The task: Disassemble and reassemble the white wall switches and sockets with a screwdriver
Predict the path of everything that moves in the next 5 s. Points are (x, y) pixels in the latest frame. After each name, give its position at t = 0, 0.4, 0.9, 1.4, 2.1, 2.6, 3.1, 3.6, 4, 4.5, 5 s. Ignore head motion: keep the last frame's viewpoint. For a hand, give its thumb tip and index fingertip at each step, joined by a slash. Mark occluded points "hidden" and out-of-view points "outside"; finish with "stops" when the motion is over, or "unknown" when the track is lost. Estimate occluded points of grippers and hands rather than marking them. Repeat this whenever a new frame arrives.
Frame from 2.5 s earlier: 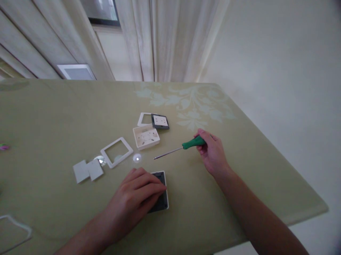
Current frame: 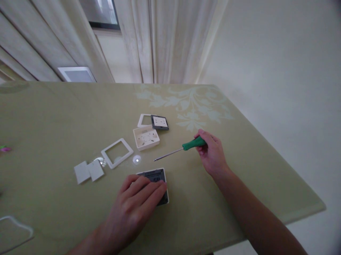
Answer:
green-handled screwdriver: (188, 146) (198, 145) (163, 162) (160, 156) (157, 160) (151, 169) (144, 168) (145, 172) (144, 161) (145, 172) (152, 163)
switch base with dark face and white box: (155, 186) (155, 188) (150, 177) stops
left hand: (158, 192)/(167, 188) (164, 196)/(163, 171) (158, 186)/(158, 164) (159, 187)/(157, 171) (159, 187)/(157, 171) (158, 185)/(158, 173) (159, 186)/(157, 171) stops
right hand: (198, 130)/(197, 138) (215, 126)/(212, 135) (155, 136)/(164, 151) (152, 133)/(162, 147) (149, 138)/(156, 150) (140, 177)/(149, 173) (145, 169)/(119, 151) (157, 167)/(126, 160) (152, 163)/(129, 148) (146, 173)/(130, 164) (154, 167)/(138, 146)

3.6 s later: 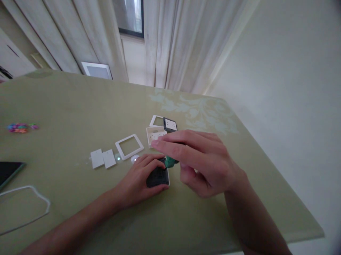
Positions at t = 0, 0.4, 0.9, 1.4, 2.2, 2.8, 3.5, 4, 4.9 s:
green-handled screwdriver: (170, 161) (170, 153) (172, 161) (175, 156) (174, 155) (175, 155) (174, 154) (174, 152) (173, 152)
right hand: (180, 160)/(157, 149) (176, 155)/(160, 140) (172, 162)/(161, 153) (176, 159)/(164, 140) (173, 157)/(159, 133) (169, 159)/(161, 137) (167, 167)/(158, 137) (166, 161)/(161, 144) (168, 163)/(162, 151)

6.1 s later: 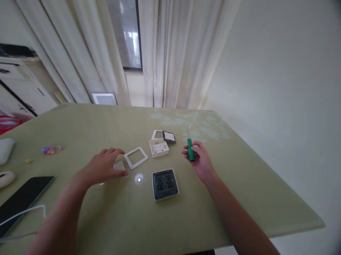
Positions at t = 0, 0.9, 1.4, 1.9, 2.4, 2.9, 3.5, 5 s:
green-handled screwdriver: (190, 144) (189, 145) (188, 145) (188, 145) (183, 154) (178, 166) (175, 171) (190, 150)
white switch rocker plate: (119, 166) (164, 184) (163, 183) (163, 181) (162, 183) (162, 185) (161, 184) (160, 181)
left hand: (127, 168)/(125, 155) (156, 192)/(160, 181) (156, 192)/(160, 180) (157, 190)/(160, 181) (162, 185)/(162, 185) (162, 188)/(163, 182) (161, 189)/(163, 178) (118, 172)/(120, 159)
right hand: (190, 147)/(193, 146) (190, 148)/(192, 146) (190, 148)/(191, 146) (190, 148)/(191, 146) (178, 158)/(177, 150) (169, 173)/(169, 164) (164, 178)/(163, 171) (189, 145)/(189, 147)

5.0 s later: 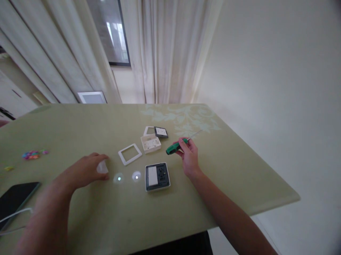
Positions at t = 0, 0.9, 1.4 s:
white switch rocker plate: (102, 167) (162, 176) (163, 175)
left hand: (110, 171)/(112, 158) (162, 183)/(166, 171) (163, 180)/(166, 172)

